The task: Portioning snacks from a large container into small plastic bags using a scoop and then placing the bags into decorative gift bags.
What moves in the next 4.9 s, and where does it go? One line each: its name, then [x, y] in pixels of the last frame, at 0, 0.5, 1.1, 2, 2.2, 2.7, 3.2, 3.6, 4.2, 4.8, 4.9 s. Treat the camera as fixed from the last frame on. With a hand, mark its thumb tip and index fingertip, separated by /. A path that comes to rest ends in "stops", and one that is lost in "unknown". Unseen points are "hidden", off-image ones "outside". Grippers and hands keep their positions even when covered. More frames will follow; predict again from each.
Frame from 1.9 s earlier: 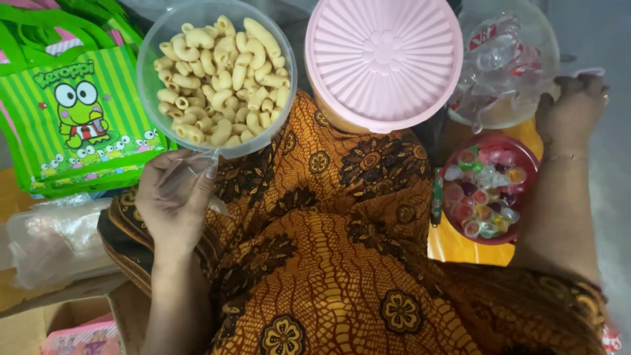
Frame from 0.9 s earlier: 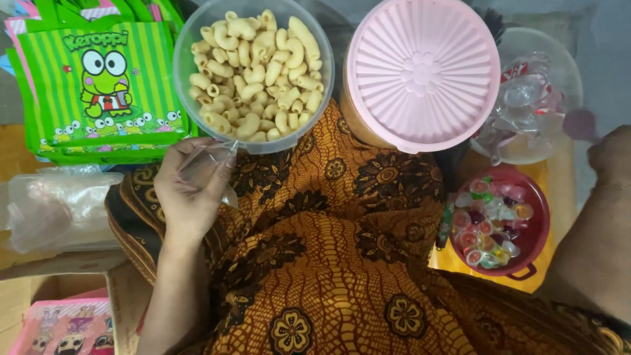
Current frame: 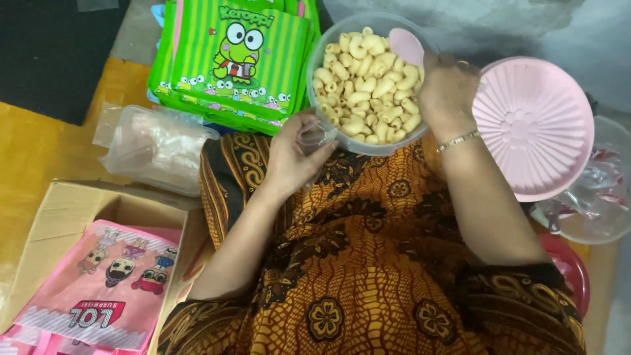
small clear plastic zip bag: [314, 136] [317, 137] [321, 136] [324, 137] [325, 135] [360, 95] [391, 83] [376, 69] [381, 62] [392, 53] [391, 53]
pale pink plastic scoop: [412, 51] [404, 78] [397, 98] [378, 105] [379, 96] [430, 67] [442, 63] [415, 29] [424, 12] [380, 68] [373, 73]
left hand: [336, 145]/[323, 120] [337, 145]/[323, 115] [342, 144]/[324, 119] [346, 149]/[324, 120] [346, 146]/[324, 118] [382, 113]/[357, 69] [405, 103]/[390, 67] [399, 85]/[374, 50] [403, 75]/[381, 39] [419, 94]/[398, 43] [415, 96]/[392, 48]
right hand: [423, 74]/[431, 68] [430, 93]/[421, 86] [414, 107]/[407, 106] [390, 104]/[381, 99] [404, 99]/[393, 92] [467, 72]/[455, 61] [483, 56]/[473, 67] [461, 37]/[445, 32] [463, 29]/[453, 18] [399, 93]/[400, 80] [400, 90]/[398, 80]

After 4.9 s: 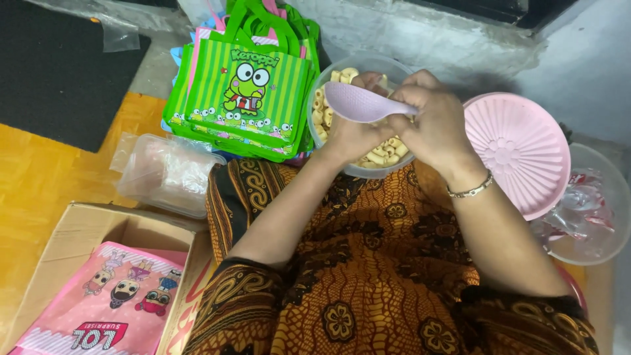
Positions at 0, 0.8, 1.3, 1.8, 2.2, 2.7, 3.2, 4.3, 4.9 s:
small clear plastic zip bag: [383, 87] [323, 123] [330, 137] [342, 146] [365, 149] [348, 134] [375, 114] [396, 99] [397, 96]
pale pink plastic scoop: [367, 104] [412, 91] [400, 131] [387, 131] [384, 132] [402, 122] [421, 97] [432, 73] [419, 58]
left hand: [405, 124]/[383, 83] [346, 133]/[318, 106] [346, 150]/[323, 125] [356, 159]/[334, 133] [365, 166]/[345, 134] [361, 149]/[337, 125] [381, 139]/[368, 107] [409, 122]/[390, 66] [416, 108]/[387, 62]
right hand: [391, 118]/[389, 110] [424, 108]/[428, 105] [409, 133]/[408, 132] [393, 138]/[390, 133] [388, 137]/[385, 131] [418, 123]/[416, 119] [449, 93]/[442, 90] [465, 80]/[462, 80] [416, 89]/[430, 73]

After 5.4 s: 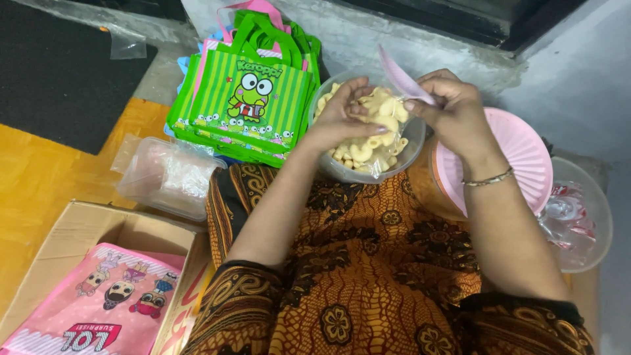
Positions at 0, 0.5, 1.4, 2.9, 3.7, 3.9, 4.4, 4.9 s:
small clear plastic zip bag: [381, 126] [393, 131] [392, 129] [383, 159] [378, 176] [376, 167] [321, 128] [308, 130]
pale pink plastic scoop: [406, 81] [426, 95] [425, 98] [400, 125] [388, 140] [380, 127] [411, 112] [383, 115]
left hand: [386, 135]/[367, 82] [385, 158]/[378, 142] [367, 151]/[377, 125] [364, 190]/[391, 137] [385, 164]/[393, 132] [382, 153]/[388, 129] [320, 115]/[321, 99] [306, 118]/[305, 101]
right hand: [402, 106]/[407, 100] [418, 120]/[425, 116] [427, 121]/[432, 111] [421, 144]/[420, 131] [413, 151]/[406, 137] [406, 142]/[400, 131] [428, 119]/[431, 112] [399, 127]/[396, 128]

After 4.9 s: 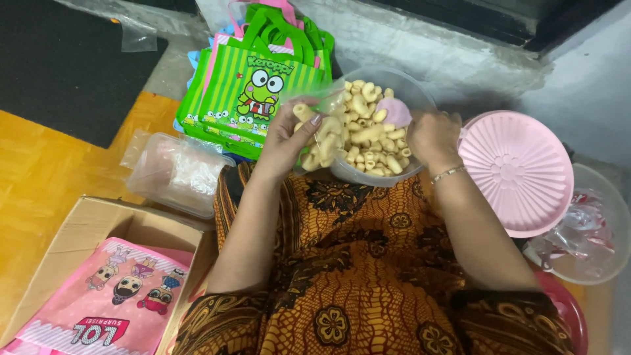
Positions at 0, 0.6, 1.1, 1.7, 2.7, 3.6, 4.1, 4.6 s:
small clear plastic zip bag: [319, 131] [328, 131] [355, 122] [378, 130] [384, 135] [395, 135] [393, 132] [395, 145]
pale pink plastic scoop: [396, 114] [393, 128] [434, 118] [434, 91] [415, 90] [427, 79] [446, 62] [406, 109]
left hand: [318, 119]/[317, 101] [332, 127]/[328, 104] [368, 123]/[362, 93] [397, 130]/[408, 106] [390, 122]/[400, 114] [412, 129]/[421, 110] [406, 130]/[416, 105] [407, 139]/[416, 119]
right hand: [413, 127]/[410, 128] [405, 141]/[402, 131] [462, 135]/[456, 122] [466, 100]/[455, 87] [454, 96]/[443, 87] [411, 113]/[422, 85] [436, 93]/[436, 90] [427, 127]/[423, 117]

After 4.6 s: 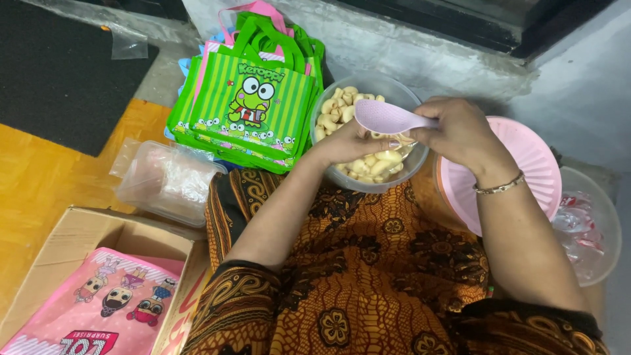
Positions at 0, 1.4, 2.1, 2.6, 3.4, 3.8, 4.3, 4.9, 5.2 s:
small clear plastic zip bag: [383, 153] [379, 151] [380, 153] [376, 152] [357, 131] [347, 126] [340, 138] [344, 152] [336, 157]
pale pink plastic scoop: [392, 118] [387, 118] [379, 121] [380, 113] [405, 108] [394, 159] [473, 152] [471, 167] [473, 174]
left hand: [394, 147]/[403, 127] [384, 140]/[384, 117] [383, 137]/[376, 119] [385, 131]/[376, 110] [358, 115]/[356, 108] [338, 104]/[333, 100] [327, 118]/[324, 112] [332, 132]/[329, 128] [323, 136]/[320, 134]
right hand: [413, 135]/[409, 125] [406, 139]/[406, 133] [404, 135]/[403, 123] [397, 131]/[399, 129] [417, 133]/[418, 127] [411, 192]/[409, 176] [475, 193]/[486, 172] [474, 196]/[491, 185] [530, 209]/[545, 225]

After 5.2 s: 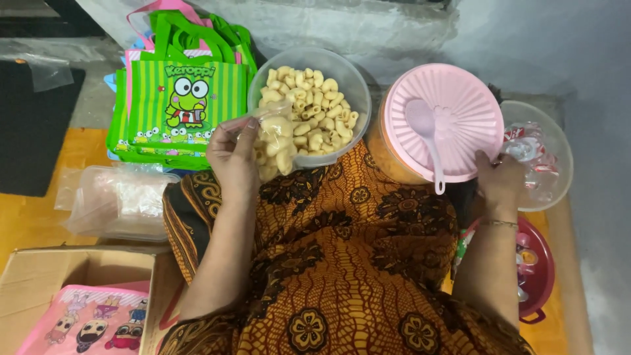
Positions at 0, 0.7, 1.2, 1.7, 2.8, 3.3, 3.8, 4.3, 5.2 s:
small clear plastic zip bag: [273, 141] [251, 150] [220, 159] [240, 160] [248, 148] [315, 123] [320, 125] [320, 125] [313, 121]
pale pink plastic scoop: [425, 130] [411, 132] [306, 130] [289, 123] [409, 89] [403, 102] stops
round pink ribbed lid: [444, 122] [419, 117] [313, 105] [313, 107] [303, 105] stops
left hand: [254, 123]/[250, 122] [227, 131]/[224, 131] [196, 143]/[191, 140] [220, 141]/[216, 138] [230, 131]/[227, 128] [312, 104]/[307, 94] [311, 106]/[309, 94] [315, 113]/[314, 101] [303, 109]/[302, 106]
right hand: [481, 151]/[498, 163] [473, 137]/[471, 140] [366, 121]/[374, 117] [354, 122]/[374, 113] [419, 126]/[420, 133] [392, 123]/[403, 102] [339, 106]/[343, 101] [332, 108]/[333, 105] [335, 107]/[333, 106]

